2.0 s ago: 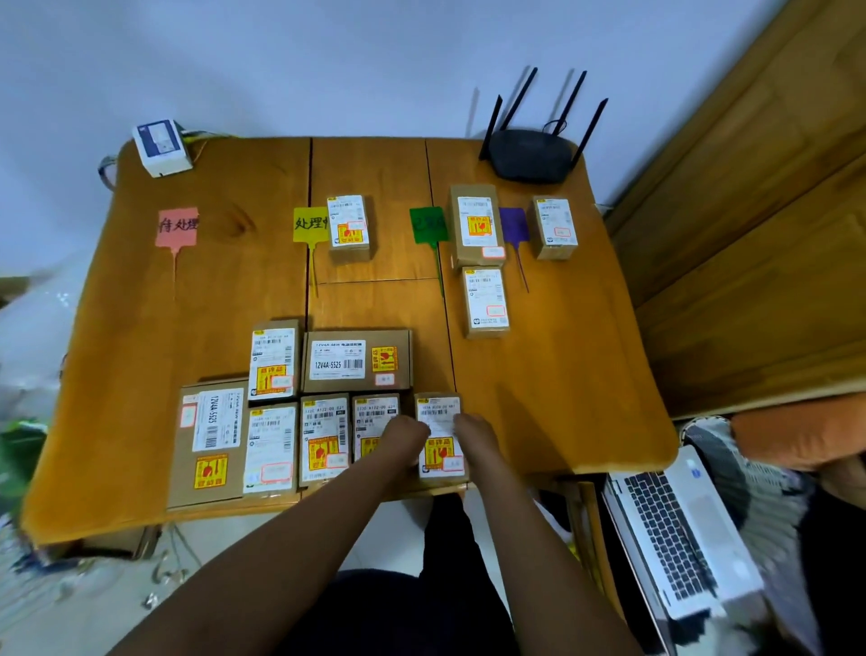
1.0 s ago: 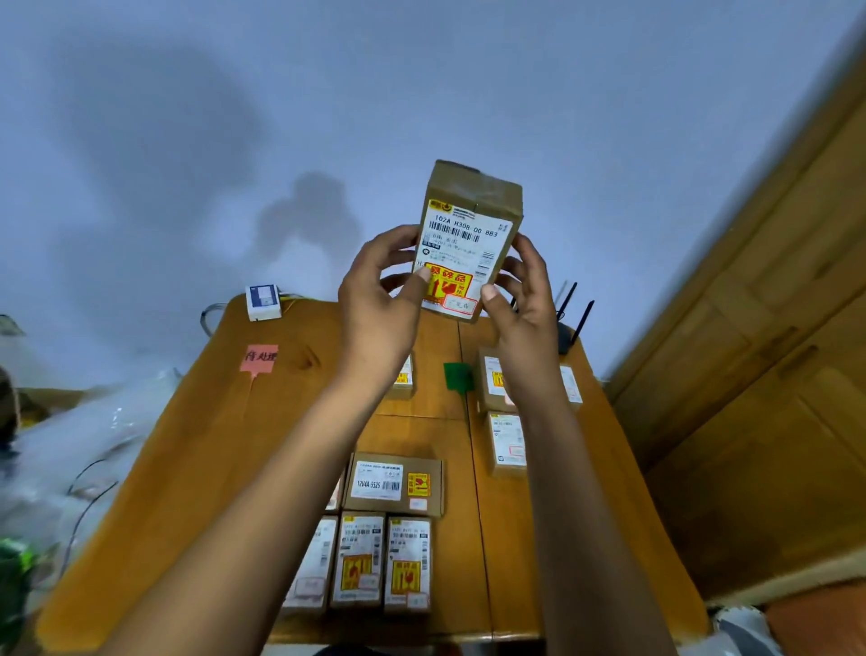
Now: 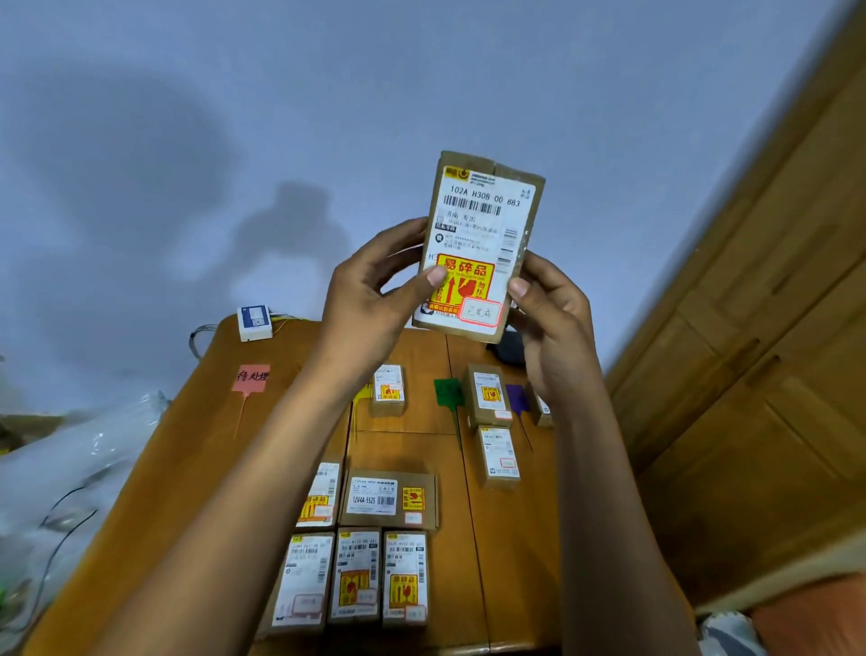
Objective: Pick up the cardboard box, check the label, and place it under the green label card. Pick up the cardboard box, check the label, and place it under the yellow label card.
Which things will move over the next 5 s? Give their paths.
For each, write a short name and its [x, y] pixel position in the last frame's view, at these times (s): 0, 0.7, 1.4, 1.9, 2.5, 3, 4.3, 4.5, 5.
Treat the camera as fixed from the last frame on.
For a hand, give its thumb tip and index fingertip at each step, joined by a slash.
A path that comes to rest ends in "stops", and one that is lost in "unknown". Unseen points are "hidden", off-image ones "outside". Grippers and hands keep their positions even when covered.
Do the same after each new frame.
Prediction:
small cardboard box with fragile sticker: [478, 248] [453, 221] [466, 407] [506, 512] stops
small cardboard box with fragile sticker: [405, 578] [405, 578] [405, 578] [405, 578] [405, 578] [405, 578] [434, 304] [434, 258] [426, 260]
left hand: [438, 264]/[427, 217] [394, 248]/[383, 190] [467, 442]/[462, 405] [515, 530]/[514, 512] [516, 523]/[509, 508] [462, 512]/[444, 498] [406, 303]/[405, 278] [397, 260]/[396, 230] [390, 260]/[389, 232]
right hand: [510, 283]/[508, 256] [497, 260]/[489, 231] [488, 417]/[488, 411] [526, 518]/[519, 524] [528, 515]/[519, 517] [528, 513]/[537, 513] [466, 324]/[464, 293] [468, 278]/[472, 246] [458, 278]/[462, 253]

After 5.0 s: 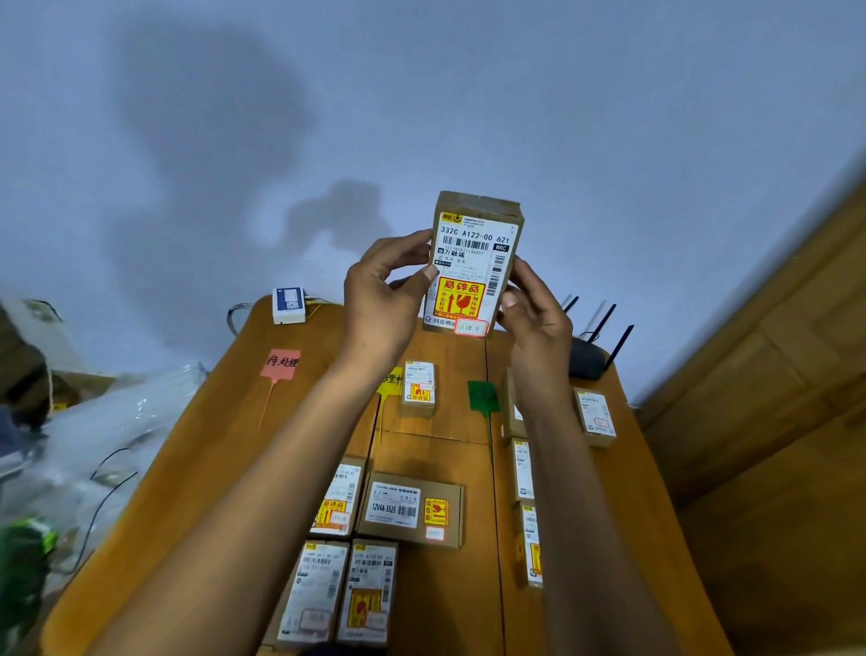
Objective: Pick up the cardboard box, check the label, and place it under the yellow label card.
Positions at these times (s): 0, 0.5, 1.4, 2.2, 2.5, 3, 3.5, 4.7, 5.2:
small cardboard box with fragile sticker: [471, 265] [452, 375] [422, 429] stops
flat wide cardboard box: [410, 510] [410, 510] [410, 510] [410, 510] [412, 510] [430, 493] [444, 387] [443, 357] [444, 468]
left hand: [427, 266]/[428, 231] [428, 376]/[438, 356] [414, 424]/[415, 413] [373, 459]/[379, 456] [374, 488]/[382, 487] [388, 476]/[392, 473] [386, 384]/[381, 354] [358, 358]/[337, 303] [396, 482]/[385, 437]
right hand: [508, 292]/[516, 260] [475, 376]/[473, 363] [437, 426]/[437, 426] [461, 446]/[464, 446] [459, 476]/[464, 483] [472, 482]/[460, 490] [512, 411]/[511, 390] [542, 399]/[554, 359] [513, 486]/[514, 465]

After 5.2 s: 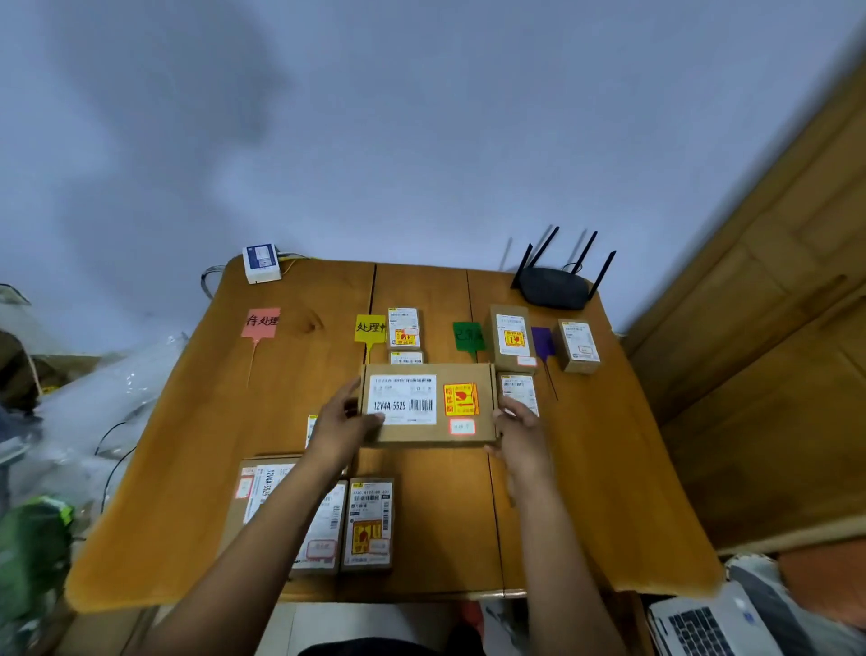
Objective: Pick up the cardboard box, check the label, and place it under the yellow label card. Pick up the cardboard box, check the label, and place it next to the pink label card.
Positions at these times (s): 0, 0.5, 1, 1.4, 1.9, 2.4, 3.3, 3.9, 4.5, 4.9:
flat wide cardboard box: [428, 403] [423, 438] [413, 433] stops
small cardboard box with fragile sticker: [369, 522] [369, 522] [369, 522] [369, 522] [371, 521] [390, 522] [322, 183] [331, 143] [362, 205] [311, 283]
left hand: [380, 420]/[366, 378] [390, 441]/[388, 430] [382, 434]/[362, 427] [361, 449]/[349, 440] [364, 517]/[367, 514] [375, 529]/[378, 534] [267, 213]/[255, 170] [282, 182]/[259, 122] [321, 223]/[312, 181] [289, 304]/[292, 271]
right hand: [495, 412]/[496, 394] [457, 447]/[473, 436] [445, 437]/[455, 427] [448, 451]/[475, 456] [404, 524]/[393, 535] [404, 513]/[392, 516] [362, 235]/[369, 187] [373, 206]/[379, 140] [393, 243]/[402, 197] [325, 309]/[332, 273]

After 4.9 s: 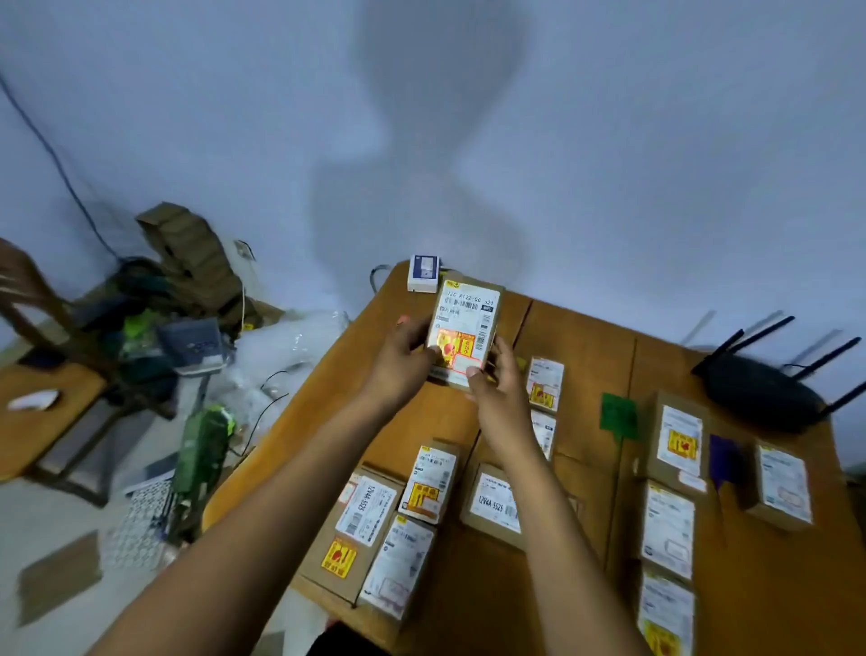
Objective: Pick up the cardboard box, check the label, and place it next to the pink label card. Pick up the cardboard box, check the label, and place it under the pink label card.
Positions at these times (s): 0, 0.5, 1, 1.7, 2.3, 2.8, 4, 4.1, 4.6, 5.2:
small cardboard box with fragile sticker: [463, 331] [433, 341] [430, 334] [423, 328] [412, 337] stops
small cardboard box with fragile sticker: [429, 483] [429, 483] [429, 483] [429, 483] [429, 483] [430, 481] [475, 239] [472, 189] outside outside
left hand: [434, 351]/[448, 318] [412, 351]/[421, 332] [421, 341]/[426, 328] [415, 341]/[423, 326] [413, 372]/[412, 351] [407, 467]/[412, 462] [432, 259]/[435, 217] [424, 210]/[426, 163] outside outside
right hand: [468, 366]/[486, 328] [427, 358]/[448, 349] [427, 344]/[445, 332] [434, 345]/[461, 348] [435, 373]/[462, 372] [437, 462]/[437, 479] [482, 282]/[481, 263] [480, 238]/[483, 213] outside outside

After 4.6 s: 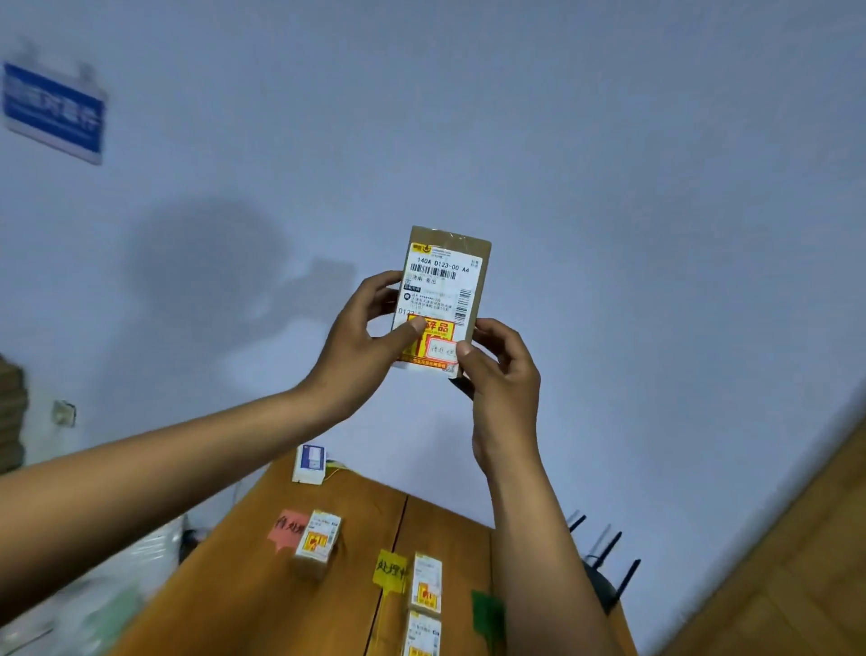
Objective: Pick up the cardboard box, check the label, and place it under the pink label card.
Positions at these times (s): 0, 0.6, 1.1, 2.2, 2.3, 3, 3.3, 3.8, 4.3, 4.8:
small cardboard box with fragile sticker: [440, 300] [484, 262] [467, 263] [419, 298] [419, 301] [404, 337] [392, 377] [374, 417] [375, 432] [363, 475]
left hand: [420, 315]/[405, 270] [448, 279]/[447, 226] [426, 285]/[430, 226] [384, 315]/[385, 270] [385, 319]/[385, 273] [372, 352]/[373, 310] [363, 392]/[365, 352] [344, 433]/[346, 394] [345, 451]/[346, 406] [336, 490]/[341, 449]
right hand: [464, 341]/[473, 321] [501, 320]/[515, 300] [485, 321]/[494, 304] [437, 342]/[443, 328] [436, 344]/[442, 331] [422, 378]/[427, 363] [409, 417]/[415, 402] [387, 457]/[397, 441] [385, 476]/[396, 457] [374, 516]/[384, 502]

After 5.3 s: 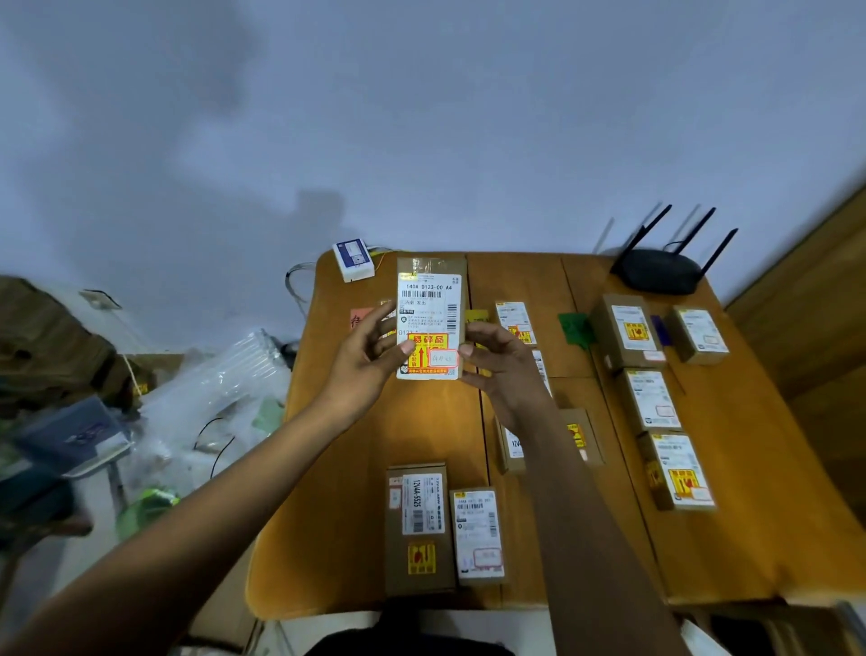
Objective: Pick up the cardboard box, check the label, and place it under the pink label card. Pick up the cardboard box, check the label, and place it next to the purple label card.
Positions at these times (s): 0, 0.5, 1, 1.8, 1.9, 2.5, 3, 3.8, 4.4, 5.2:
small cardboard box with fragile sticker: [430, 319] [442, 382] [519, 433] [419, 388] [403, 383] stops
flat wide cardboard box: [419, 527] [419, 527] [419, 527] [419, 527] [419, 527] [419, 527] [419, 520] [375, 281] [402, 164] [414, 163]
left hand: [408, 346]/[395, 304] [422, 402]/[411, 366] [509, 455]/[496, 419] [409, 398]/[409, 386] [393, 391]/[395, 378] [384, 411]/[364, 403] [404, 499]/[412, 486] [339, 282]/[312, 248] [302, 187]/[309, 179] [322, 219]/[321, 202]
right hand: [460, 351]/[463, 335] [466, 408]/[468, 393] [550, 460]/[549, 443] [437, 400]/[430, 389] [418, 393]/[412, 386] [441, 422]/[446, 421] [428, 466]/[433, 464] [402, 273]/[390, 202] [467, 151]/[522, 93] [481, 173]/[485, 146]

